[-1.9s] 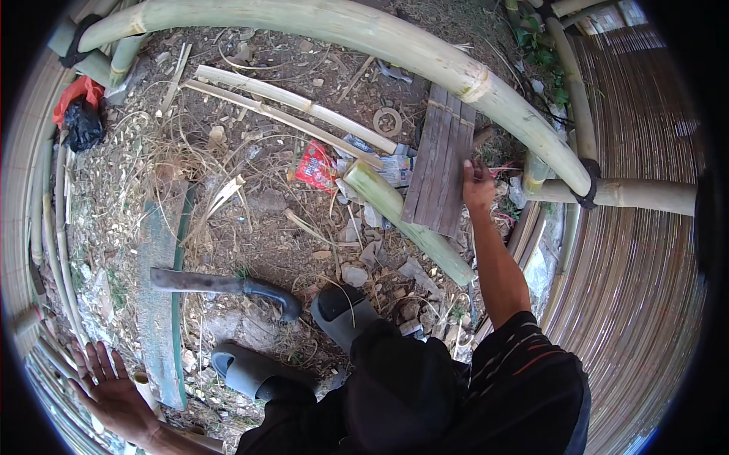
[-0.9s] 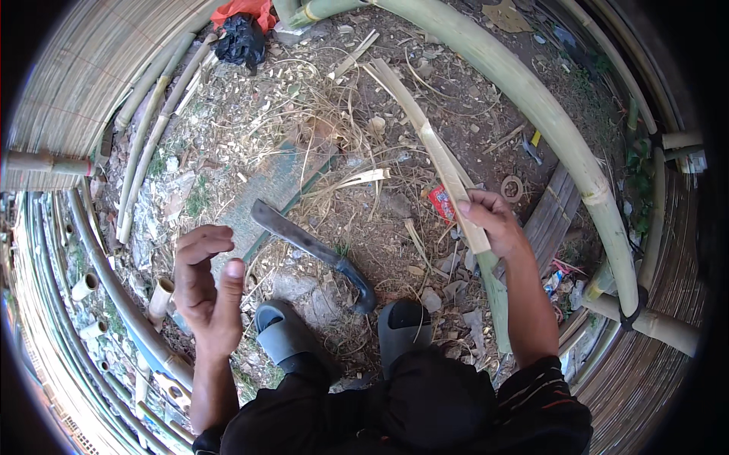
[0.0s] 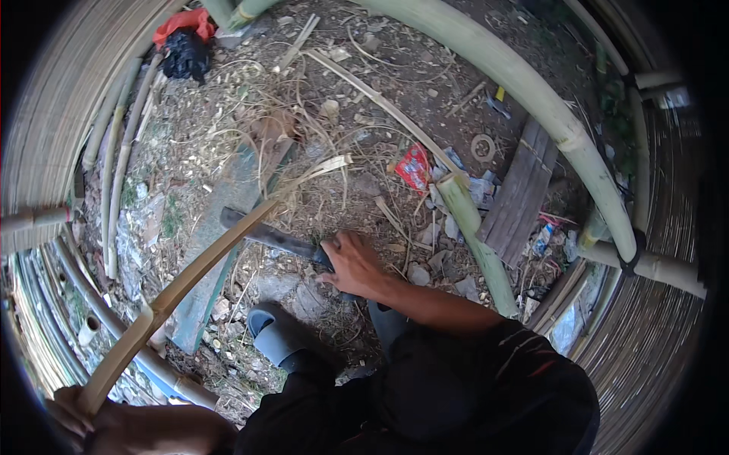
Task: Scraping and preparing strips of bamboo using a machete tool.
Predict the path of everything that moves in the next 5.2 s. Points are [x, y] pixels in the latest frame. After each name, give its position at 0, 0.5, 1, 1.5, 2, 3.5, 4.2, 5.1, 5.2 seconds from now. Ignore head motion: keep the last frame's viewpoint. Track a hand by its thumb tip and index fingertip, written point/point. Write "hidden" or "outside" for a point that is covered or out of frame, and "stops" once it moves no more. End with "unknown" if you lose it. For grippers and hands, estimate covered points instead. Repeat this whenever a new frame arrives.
machete with black handle: [290, 243] [291, 243] [160, 388] [171, 347] [197, 276] [190, 310] [245, 217] [196, 374] [192, 368]
wide pale bamboo strip: [182, 284] [173, 296] [160, 311] [154, 313] [158, 300] [174, 312] [169, 301] [169, 318] [169, 322]
right hand: [323, 268]/[327, 242] [328, 278]/[336, 258] [224, 386]/[231, 340] [228, 348]/[265, 321] [243, 295]/[272, 284] [250, 329]/[283, 305] [275, 247]/[301, 246] [244, 339]/[280, 319] [244, 353]/[279, 328]

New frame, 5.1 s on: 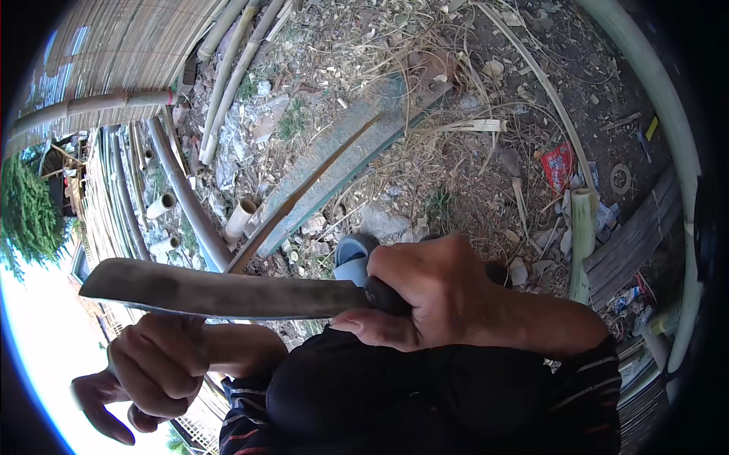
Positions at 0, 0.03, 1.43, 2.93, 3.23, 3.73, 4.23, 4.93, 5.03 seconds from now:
machete with black handle: [279, 297] [278, 290] [404, 144] [427, 153] [431, 150] [422, 150] [423, 157] [298, 183] [242, 250]
wide pale bamboo strip: [268, 225] [266, 230] [251, 179] [270, 191] [307, 184] [283, 160] [176, 177] [212, 206] [227, 207]
left hand: [143, 427]/[116, 423] [153, 435]/[125, 433] [77, 381]/[81, 321] [181, 277]/[194, 269] [235, 250]/[222, 256] [299, 139]/[285, 134] [153, 137]/[195, 149] [55, 371]/[64, 305] [57, 379]/[96, 345]
right hand: [355, 280]/[398, 269] [349, 296]/[394, 279] [431, 176]/[454, 205] [435, 192]/[458, 212] [442, 193]/[464, 205] [432, 196]/[455, 205] [431, 200]/[454, 206] [345, 222]/[382, 231] [298, 283]/[347, 267]

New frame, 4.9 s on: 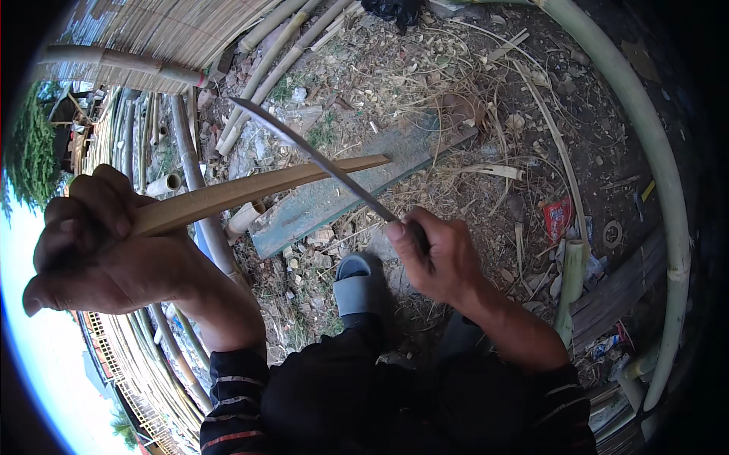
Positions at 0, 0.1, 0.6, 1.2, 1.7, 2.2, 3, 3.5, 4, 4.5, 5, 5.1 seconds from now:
machete with black handle: [347, 184] [286, 229] [356, 180] [394, 180] [423, 192] [404, 187] [373, 230] [427, 185] [350, 192] [390, 182] [434, 186] [434, 185]
wide pale bamboo strip: [285, 177] [299, 183] [320, 182] [323, 187] [331, 193] [327, 206] [348, 220] [348, 209] [317, 207] [310, 197] [318, 188] [306, 191]
left hand: [34, 305]/[73, 230] [34, 315]/[100, 289] [63, 310]/[116, 314] [64, 315]/[119, 319] [60, 307]/[115, 314] [89, 379]/[141, 374] [144, 447]/[173, 430] [132, 435]/[173, 412] [83, 361]/[127, 353] [72, 338]/[99, 320] [62, 310]/[92, 300] [52, 296]/[90, 295]
right hand: [387, 230]/[412, 246] [340, 275]/[380, 272] [376, 225]/[403, 241] [405, 206]/[427, 225] [436, 221]/[454, 233] [428, 231]/[447, 255] [415, 252]/[432, 259] [438, 211]/[457, 243] [373, 243]/[401, 264] [404, 221]/[425, 244] [449, 214]/[463, 243] [449, 209]/[459, 247]

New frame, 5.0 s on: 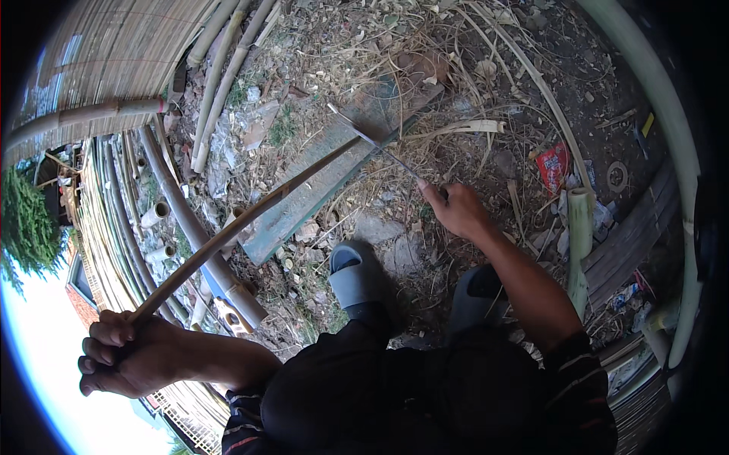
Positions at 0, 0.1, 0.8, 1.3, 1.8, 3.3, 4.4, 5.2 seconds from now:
machete with black handle: [398, 160] [397, 160] [306, 228] [388, 173] [413, 175] [415, 202] stops
wide pale bamboo strip: [262, 205] [253, 209] [288, 238] [281, 216] [267, 274] [686, 225] [660, 231] [659, 279]
left hand: [79, 384]/[97, 369] [69, 375]/[94, 366] [142, 443]/[162, 438] [116, 416]/[106, 424] [71, 362]/[93, 374] [380, 218]/[350, 153] [450, 245]/[456, 218] [426, 234]/[430, 217]
right hand: [423, 185]/[447, 212] [421, 180]/[443, 218] [348, 276]/[397, 282] [416, 198]/[438, 224] [430, 223]/[458, 189] [603, 287]/[614, 275] [569, 262]/[578, 243] [610, 290]/[615, 282]

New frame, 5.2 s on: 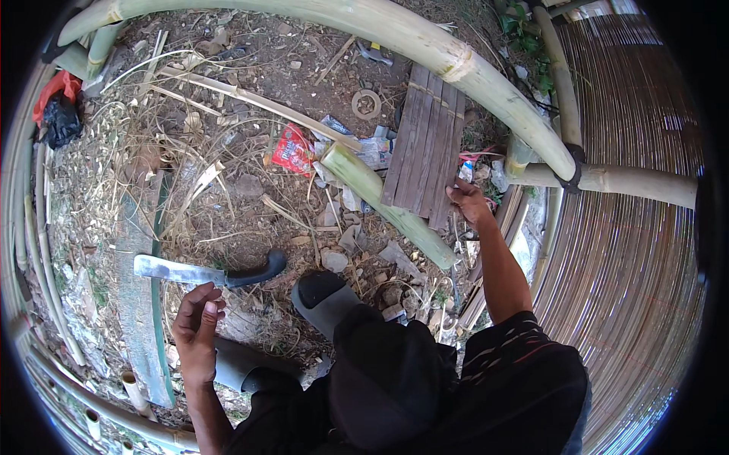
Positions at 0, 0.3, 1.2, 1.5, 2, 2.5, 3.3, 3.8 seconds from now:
wide pale bamboo strip: [452, 151] [453, 152] [455, 150] [447, 153] [429, 142] stops
narrow pale bamboo strip: [262, 102] [262, 102] [262, 102] [262, 102] [262, 102] [248, 92] [218, 117] [87, 356]
right hand: [447, 189]/[451, 178] [445, 184]/[453, 176] [447, 187]/[450, 171] [445, 193]/[447, 182] [447, 184]/[446, 186] [294, 119]/[297, 103] [208, 145]/[214, 147] [116, 358]/[133, 351]

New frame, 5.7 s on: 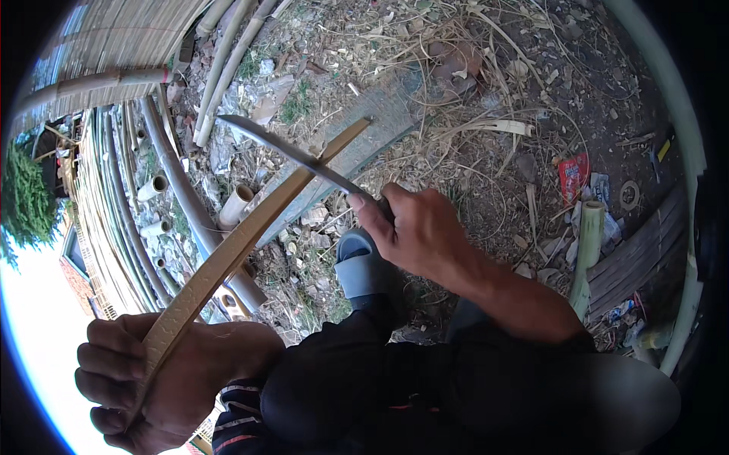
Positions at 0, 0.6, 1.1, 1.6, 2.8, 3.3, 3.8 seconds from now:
machete with black handle: [325, 173] [330, 180] [388, 148] [300, 267] [399, 144] [271, 213] [310, 198]
narrow pale bamboo strip: [279, 199] [263, 194] [264, 195] [275, 208] [259, 188] [247, 197] [242, 188]
left hand: [103, 419]/[135, 411] [86, 399]/[112, 392] [97, 405]/[123, 394] [141, 451]/[160, 430] [93, 392]/[109, 366] [92, 399]/[103, 390] [74, 371]/[99, 361]
right hand: [353, 213]/[393, 223] [368, 211]/[398, 212] [415, 184]/[443, 205] [357, 280]/[395, 264] [420, 161]/[447, 180] [322, 251]/[368, 254] [361, 242]/[386, 232]

